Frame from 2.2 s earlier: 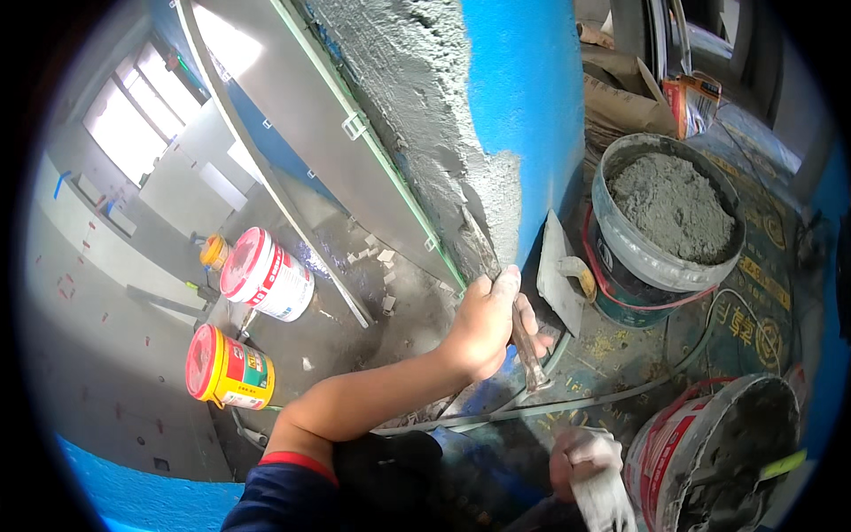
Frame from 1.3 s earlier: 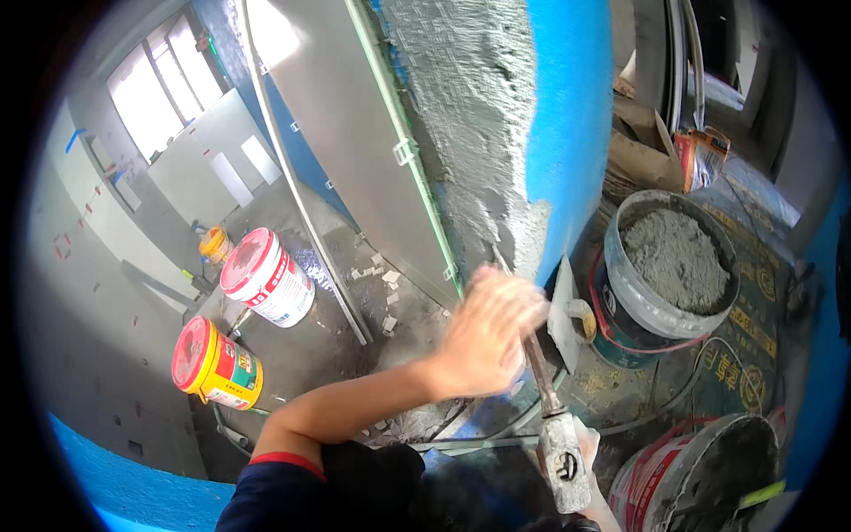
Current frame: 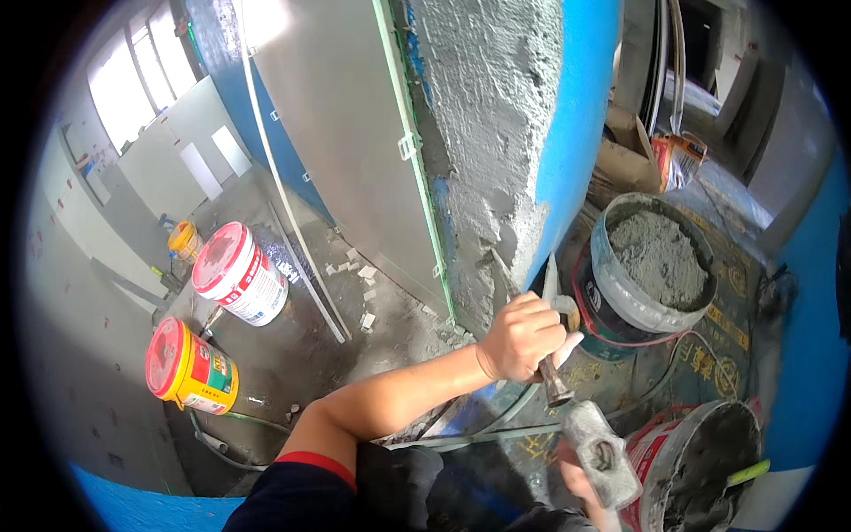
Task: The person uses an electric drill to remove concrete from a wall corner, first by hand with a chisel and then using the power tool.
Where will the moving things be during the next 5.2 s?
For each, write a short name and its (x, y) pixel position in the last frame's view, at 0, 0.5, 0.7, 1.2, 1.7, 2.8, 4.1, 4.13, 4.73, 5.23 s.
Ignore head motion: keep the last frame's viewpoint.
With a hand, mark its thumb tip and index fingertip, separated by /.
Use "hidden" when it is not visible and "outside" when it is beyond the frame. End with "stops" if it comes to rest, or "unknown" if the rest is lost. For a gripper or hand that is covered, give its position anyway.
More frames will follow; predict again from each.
steel hand chisel: (529, 329) (524, 329) (532, 319) (518, 325) (516, 323) (510, 338) (494, 355) (496, 356) (472, 329) (422, 379)
club hammer with wooden handle: (601, 455) (642, 491) (583, 441) (604, 466) (690, 512) (617, 474) hidden hidden hidden (557, 455)
left hand: (571, 344)/(542, 351) (569, 337)/(537, 345) (575, 334)/(545, 342) (564, 334)/(531, 345) (561, 324)/(526, 336) (562, 360)/(516, 368) (528, 324)/(505, 338) (530, 327)/(502, 339) (506, 330)/(482, 348) (428, 370)/(431, 376)
right hand: (563, 450)/(574, 451) (583, 504)/(588, 490) (567, 441)/(580, 430) (569, 467)/(583, 460) (613, 485)/(630, 488) (594, 463)/(613, 466) (571, 472)/(580, 458) (571, 473)/(581, 458) (573, 470)/(580, 459) (579, 478)/(585, 463)

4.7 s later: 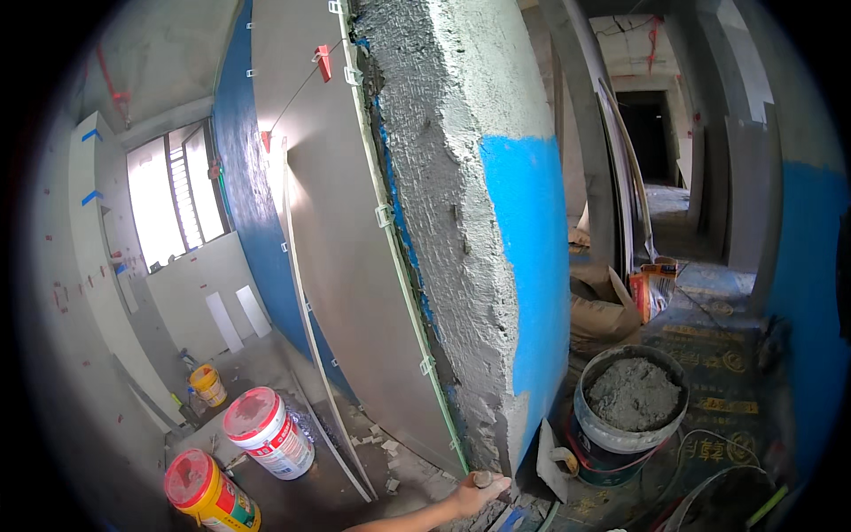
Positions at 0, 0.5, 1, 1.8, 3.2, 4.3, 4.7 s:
steel hand chisel: (481, 481) (446, 525) outside outside hidden hidden hidden
clear and red plastic bag: hidden hidden hidden hidden (792, 440) (768, 462) (733, 467)
left hand: (508, 479)/(491, 494) (450, 517)/(453, 522) outside outside outside (753, 496)/(746, 500) (745, 498)/(739, 503)

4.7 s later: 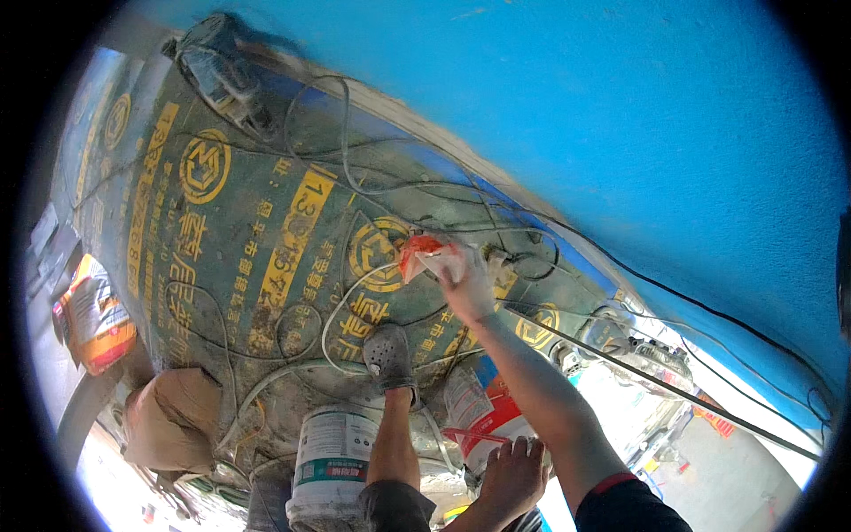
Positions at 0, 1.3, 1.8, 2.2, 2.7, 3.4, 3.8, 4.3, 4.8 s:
electric rotary hammer drill: (223, 76) (223, 76) (223, 76) (223, 76) (223, 76) (223, 76) (223, 76) (223, 76) (266, 44)
clear and red plastic bag: (428, 257) (463, 230) stops
dusty power socket block: (500, 270) (500, 270) (511, 274) (514, 269) (511, 269) (523, 278) (522, 272) (504, 281) (480, 292)
black power cord with plug: (529, 253) (523, 285) (520, 297) (535, 293) (536, 286) (539, 294) (540, 287) (346, 155) (346, 155)
left hand: (545, 468)/(537, 447) (497, 340)/(498, 321) (514, 272)/(479, 259) (518, 249)/(500, 258) (518, 250)/(505, 267) (527, 262)/(511, 274) (514, 280)/(496, 272) (503, 436)/(484, 411) (536, 408)/(512, 381)
right hand: (450, 260)/(462, 237) (532, 281)/(532, 287) (525, 285)/(527, 292) (548, 293)/(543, 294) (556, 285)/(548, 291) (554, 287)/(551, 290) (547, 282)/(539, 277) (324, 189)/(317, 168) (315, 92)/(308, 82)

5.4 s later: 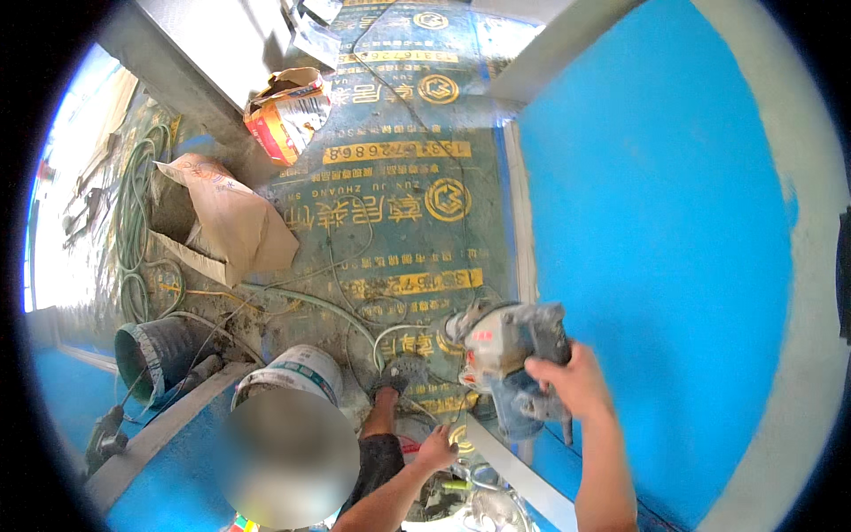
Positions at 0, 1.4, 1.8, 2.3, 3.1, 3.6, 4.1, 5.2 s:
electric rotary hammer drill: (512, 352) outside outside outside outside outside (336, 513) (340, 496)
black power cord with plug: (459, 419) (501, 520) outside outside outside outside hidden hidden
left hand: (458, 442)/(453, 424) outside outside outside outside (311, 518)/(326, 513) (299, 490)/(315, 485) (299, 473)/(315, 468)
right hand: (535, 368)/(547, 357) outside outside outside outside outside outside/(378, 530) (388, 521)/(379, 516)

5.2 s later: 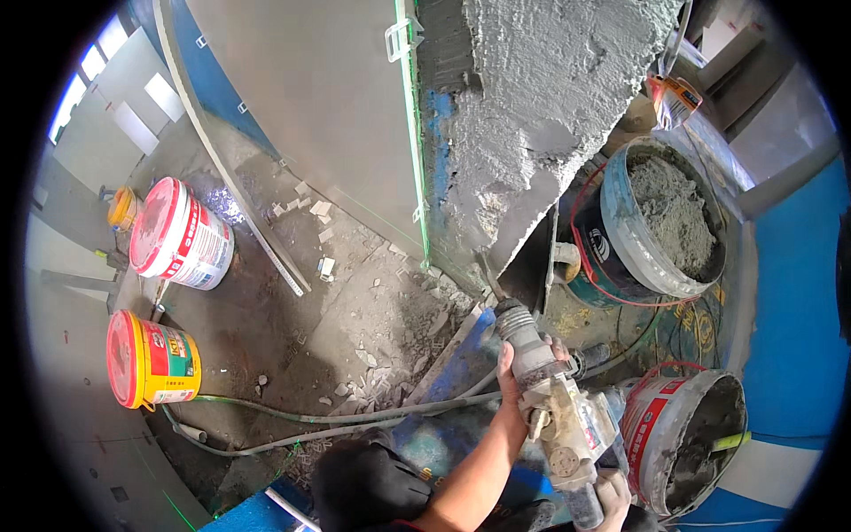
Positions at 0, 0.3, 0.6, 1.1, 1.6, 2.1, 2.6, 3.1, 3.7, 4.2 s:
electric rotary hammer drill: (558, 412) (557, 413) (556, 418) (552, 425) (551, 418) (549, 410) (541, 403) (542, 397) (540, 388) (527, 384)
left hand: (495, 342)/(549, 343) (487, 339)/(542, 344) (497, 336)/(546, 347) (523, 363)/(560, 357) (520, 362)/(564, 349) (506, 353)/(563, 344) (501, 341)/(548, 334) (506, 333)/(547, 326) (496, 321)/(546, 317) (488, 319)/(541, 316)
right hand: (578, 506)/(590, 482) (572, 505)/(585, 479) (575, 499)/(592, 478) (561, 513)/(571, 488) (564, 503)/(574, 489) (557, 497)/(567, 480) (552, 492)/(566, 468) (564, 474)/(571, 459) (560, 464)/(567, 450) (552, 465)/(556, 448)

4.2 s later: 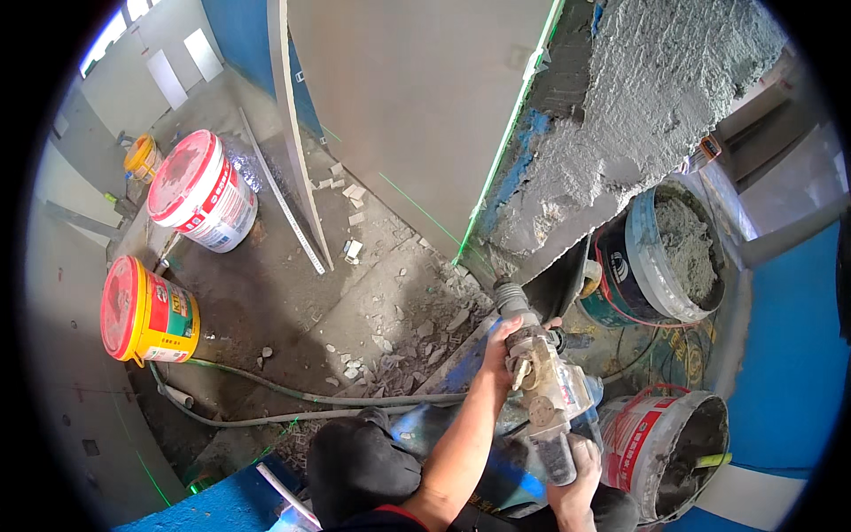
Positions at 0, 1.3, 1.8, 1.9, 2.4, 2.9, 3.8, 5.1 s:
electric rotary hammer drill: (545, 380) (579, 436) (588, 416) (582, 415) (582, 407) (578, 403) (583, 432) (581, 403)
left hand: (517, 318)/(561, 323) (571, 385)/(602, 372) (573, 364)/(605, 347) (569, 362)/(601, 345) (557, 347)/(599, 337) (550, 341)/(592, 332) (572, 372)/(608, 357) (553, 332)/(593, 321)
right hand: (562, 457)/(567, 441) (564, 520)/(586, 497) (577, 502)/(601, 484) (574, 502)/(598, 482) (583, 492)/(599, 472) (583, 490)/(595, 470) (565, 520)/(584, 499) (581, 486)/(598, 463)

